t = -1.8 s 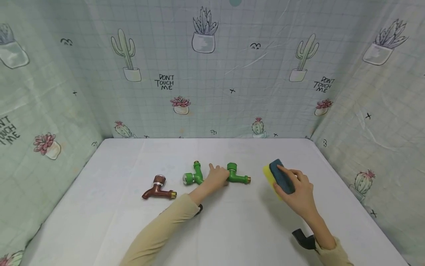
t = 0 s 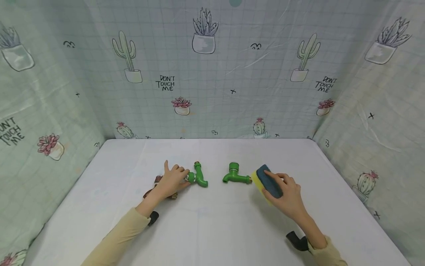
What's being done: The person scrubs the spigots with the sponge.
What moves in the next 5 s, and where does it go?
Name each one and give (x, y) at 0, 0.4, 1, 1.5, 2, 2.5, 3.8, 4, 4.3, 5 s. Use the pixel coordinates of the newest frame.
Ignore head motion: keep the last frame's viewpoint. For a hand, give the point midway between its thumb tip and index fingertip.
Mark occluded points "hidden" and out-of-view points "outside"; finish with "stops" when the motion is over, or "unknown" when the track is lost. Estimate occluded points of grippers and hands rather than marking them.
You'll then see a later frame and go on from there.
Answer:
yellow and blue sponge: (267, 182) (257, 185) (227, 190) (229, 181) (232, 180) (229, 191) (236, 190) (236, 197) (236, 199) (239, 176)
green spigot with chrome ring: (197, 177) (203, 177) (212, 182) (214, 188) (219, 191) (212, 188) (215, 192) (214, 191) (215, 188) (220, 193)
left hand: (188, 179) (192, 179) (205, 187) (209, 190) (209, 192) (207, 191) (208, 195) (207, 193) (205, 191) (207, 195)
right hand: (263, 183) (253, 187) (220, 194) (223, 185) (226, 184) (224, 196) (231, 196) (230, 203) (230, 206) (235, 179)

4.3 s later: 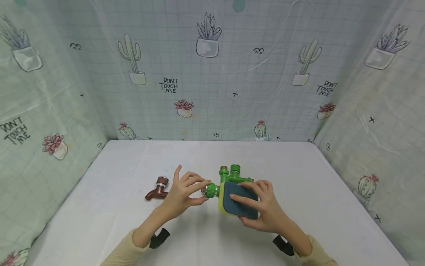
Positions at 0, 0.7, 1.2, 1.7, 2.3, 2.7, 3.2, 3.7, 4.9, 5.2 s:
yellow and blue sponge: (238, 199) (242, 177) (247, 181) (244, 186) (241, 190) (240, 190) (243, 187) (233, 184) (238, 184) (238, 183)
green spigot with chrome ring: (218, 189) (222, 194) (223, 188) (223, 185) (220, 192) (219, 191) (213, 182) (215, 188) (212, 181) (213, 182)
left hand: (207, 192) (210, 195) (209, 190) (209, 190) (220, 202) (219, 200) (215, 188) (216, 186) (208, 179) (208, 180)
right hand: (233, 207) (238, 180) (241, 184) (238, 191) (236, 195) (234, 195) (239, 191) (229, 190) (232, 188) (232, 187)

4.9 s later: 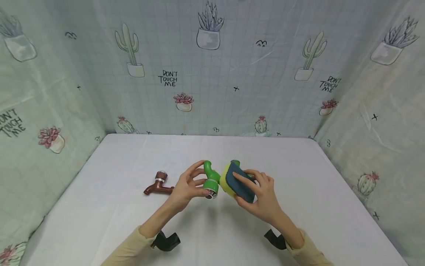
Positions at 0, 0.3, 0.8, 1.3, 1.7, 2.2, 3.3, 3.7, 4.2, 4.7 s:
yellow and blue sponge: (238, 183) (239, 181) (235, 171) (236, 175) (236, 175) (236, 177) (233, 189) (235, 181) (237, 176) (240, 186)
green spigot with chrome ring: (212, 179) (213, 180) (211, 176) (213, 185) (220, 191) (221, 195) (217, 199) (222, 198) stops
left hand: (208, 177) (208, 178) (205, 174) (202, 171) (211, 177) (211, 185) (214, 185) stops
right hand: (232, 186) (233, 185) (229, 174) (229, 179) (229, 179) (231, 182) (227, 193) (230, 186) (231, 180) (235, 192)

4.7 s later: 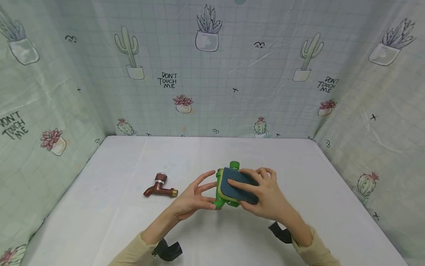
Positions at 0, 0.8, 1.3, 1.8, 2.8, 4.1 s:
green spigot with chrome ring: (220, 199) (215, 189) (214, 187) (214, 186) (214, 191) (217, 198)
left hand: (213, 188) (206, 185) (206, 184) (205, 183) (205, 188) (208, 193)

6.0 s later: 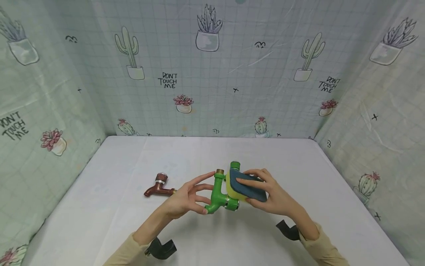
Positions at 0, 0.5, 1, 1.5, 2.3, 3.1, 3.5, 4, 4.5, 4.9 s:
green spigot with chrome ring: (219, 197) (213, 188) (213, 187) (212, 186) (214, 186) (217, 187) (218, 187) (219, 185) (218, 185) (222, 194)
left hand: (210, 193) (204, 185) (206, 185) (202, 183) (203, 183) (207, 179) (206, 175) (204, 179) (203, 179) (208, 186)
right hand: (242, 191) (240, 196) (234, 201) (243, 200) (238, 201) (245, 201) (246, 199) (245, 193) (247, 182) (242, 184)

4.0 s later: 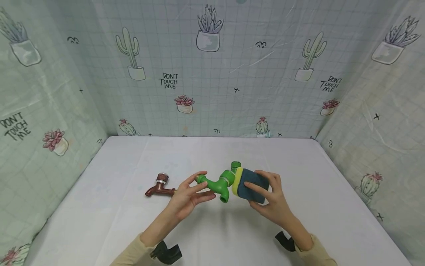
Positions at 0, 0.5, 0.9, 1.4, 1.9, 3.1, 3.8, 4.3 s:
yellow and blue sponge: (251, 185) (248, 182) (245, 178) (236, 180) (236, 175) (247, 176) (244, 185) (250, 178)
green spigot with chrome ring: (219, 185) (219, 185) (222, 194) (224, 202) (222, 197) (216, 182) (217, 182) (219, 186)
left hand: (205, 179) (204, 179) (209, 186) (218, 198) (214, 192) (198, 179) (200, 179) (202, 182)
right hand: (246, 193) (247, 182) (243, 183) (230, 187) (232, 181) (242, 185) (241, 195) (246, 187)

